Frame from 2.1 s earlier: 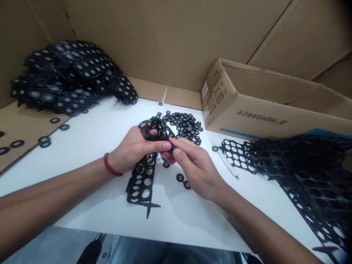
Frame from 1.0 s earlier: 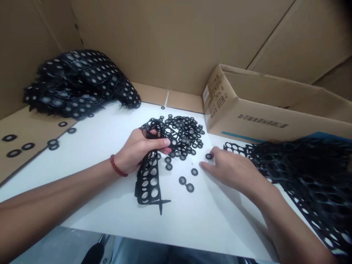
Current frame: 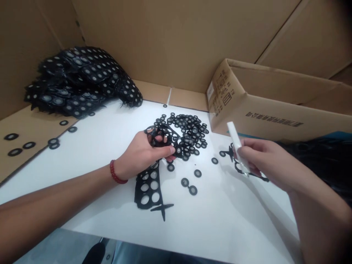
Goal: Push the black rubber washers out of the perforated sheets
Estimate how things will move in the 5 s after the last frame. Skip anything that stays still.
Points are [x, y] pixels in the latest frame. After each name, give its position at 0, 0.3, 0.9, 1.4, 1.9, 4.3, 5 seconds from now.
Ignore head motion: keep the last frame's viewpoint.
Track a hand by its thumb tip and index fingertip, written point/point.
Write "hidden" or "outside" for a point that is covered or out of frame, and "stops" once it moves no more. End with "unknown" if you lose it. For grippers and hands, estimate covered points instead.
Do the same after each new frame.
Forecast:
emptied black perforated rubber sheet: [152, 167] [154, 172] [158, 174] [159, 175] [160, 175] [170, 168] [163, 173]
white craft knife: [238, 147] [257, 159] [231, 202] [224, 205] [218, 204] [242, 210] [216, 158]
left hand: [177, 153]/[161, 148] [184, 161]/[166, 154] [184, 156]/[180, 157] [184, 160]/[175, 156] [183, 160]/[168, 158] [185, 165]/[182, 165] [181, 159]/[171, 161]
right hand: [233, 152]/[236, 157] [228, 147]/[227, 151] [204, 186]/[201, 160] [203, 193]/[201, 166] [204, 191]/[200, 166] [210, 179]/[198, 179] [211, 157]/[219, 152]

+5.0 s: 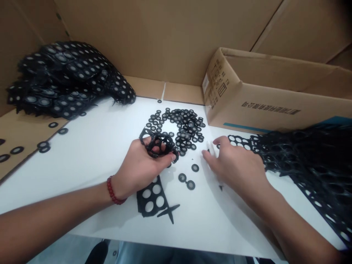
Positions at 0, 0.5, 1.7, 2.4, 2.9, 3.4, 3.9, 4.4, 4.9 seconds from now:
emptied black perforated rubber sheet: [156, 170] [155, 174] [150, 150] [233, 142] [294, 135] stops
white craft knife: [212, 152] [241, 180] stops
black rubber washer: hidden [180, 160] [260, 120] hidden hidden hidden hidden hidden hidden
left hand: [176, 154]/[165, 157] [177, 159]/[163, 163] [158, 126]/[149, 129] [183, 171]/[185, 126] [194, 184]/[195, 150] [187, 137]/[182, 120] [118, 100]/[126, 102] [134, 122]/[138, 118] [134, 122]/[137, 119]
right hand: [208, 151]/[216, 145] [187, 157]/[181, 161] [263, 122]/[256, 124] unknown

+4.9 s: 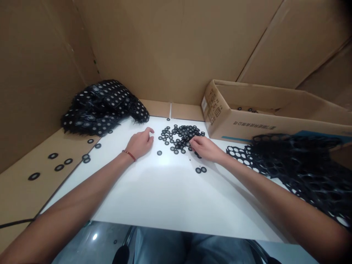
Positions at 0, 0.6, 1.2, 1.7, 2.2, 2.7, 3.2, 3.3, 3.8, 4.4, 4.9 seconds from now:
black rubber sheet filled with washers: hidden hidden [105, 99] [113, 96] [117, 84] [168, 52] [220, 187] [210, 189] [192, 184] [194, 188] [192, 197]
left hand: [152, 137]/[154, 134] [152, 138]/[154, 135] [120, 98]/[111, 89] [110, 88]/[104, 81] [106, 51]/[98, 46] outside [171, 127]/[176, 130] [168, 141]/[171, 139] [157, 181]/[167, 165] [154, 190]/[160, 188] [164, 184]/[159, 179]
right hand: [192, 143]/[193, 150] [193, 160]/[200, 144] [181, 135]/[184, 126] [184, 135]/[187, 127] [184, 134]/[187, 127] [199, 119]/[194, 113] [240, 190]/[225, 180] [234, 200]/[221, 188] [227, 190]/[217, 179] [232, 199]/[233, 196] [234, 212]/[227, 204]

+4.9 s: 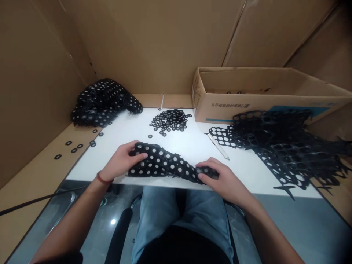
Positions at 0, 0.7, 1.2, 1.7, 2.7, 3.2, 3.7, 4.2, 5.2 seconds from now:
white craft knife: [218, 147] [218, 147] [218, 147] [213, 132] [183, 140] [183, 141] [186, 138] [186, 140] [183, 142]
black rubber sheet filled with washers: [169, 163] [174, 157] [178, 159] [174, 155] [176, 156] [176, 156] [176, 156] [176, 159] [175, 159]
left hand: [148, 154]/[146, 152] [156, 145]/[153, 146] [155, 139]/[154, 143] [156, 137]/[158, 139] [161, 141]/[159, 142] [162, 142]/[159, 142] [160, 140]/[158, 141] [160, 140]/[159, 142] [163, 143]/[161, 145]
right hand: [201, 171]/[198, 167] [198, 159]/[200, 163] [214, 152]/[223, 154] [209, 139]/[213, 140] [171, 140]/[173, 142] [170, 143]/[171, 143] [172, 140]/[176, 142] [172, 140]/[174, 143] [169, 144]/[169, 147]

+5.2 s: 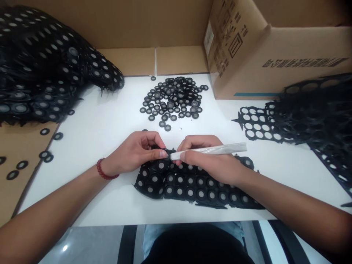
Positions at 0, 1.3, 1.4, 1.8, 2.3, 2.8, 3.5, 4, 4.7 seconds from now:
white craft knife: [208, 151] [214, 147] [215, 149] [212, 151] [208, 152] [232, 144] [283, 149] [301, 191] [230, 124]
black rubber sheet filled with washers: [195, 183] [194, 177] [195, 178] [195, 178] [194, 178] [189, 177] [214, 186] [210, 190] [188, 164]
left hand: [169, 154]/[165, 155] [166, 149]/[166, 147] [166, 149]/[166, 146] [167, 151]/[166, 149] [164, 153]/[166, 150] [165, 153]/[165, 145] [196, 160]/[188, 152] [197, 164]/[195, 165] [181, 150]/[176, 152]
right hand: [181, 155]/[183, 164] [187, 146]/[184, 153] [187, 147]/[185, 154] [185, 153]/[186, 161] [182, 154]/[183, 161] [202, 151]/[209, 149] [236, 154]/[242, 153] [244, 158]/[239, 147] [211, 122]/[203, 117]

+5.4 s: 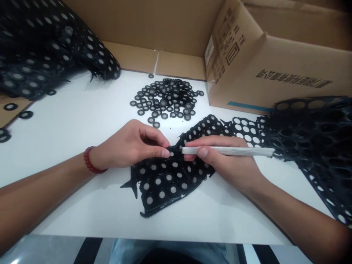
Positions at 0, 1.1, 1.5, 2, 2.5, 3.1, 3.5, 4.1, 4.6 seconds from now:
white craft knife: [227, 151] [229, 152] [231, 159] [225, 162] [229, 147] [229, 147] [231, 151] [235, 140] [237, 139]
black rubber sheet filled with washers: [176, 170] [177, 167] [176, 167] [176, 170] [175, 167] [175, 167] [176, 167] [175, 166] [173, 162]
left hand: [170, 154]/[170, 154] [172, 154]/[172, 153] [173, 155]/[167, 156] [173, 156]/[169, 156] [174, 143]/[170, 143] [175, 145]/[174, 149] [175, 146]/[174, 150] [174, 142]/[170, 147] [181, 140]/[173, 135]
right hand: [194, 151]/[188, 148] [197, 145]/[188, 147] [196, 150]/[187, 152] [190, 155]/[182, 159] [202, 141]/[191, 144] [199, 140]/[190, 143] [197, 142]/[189, 145] [207, 134]/[196, 141] [211, 133]/[202, 139]

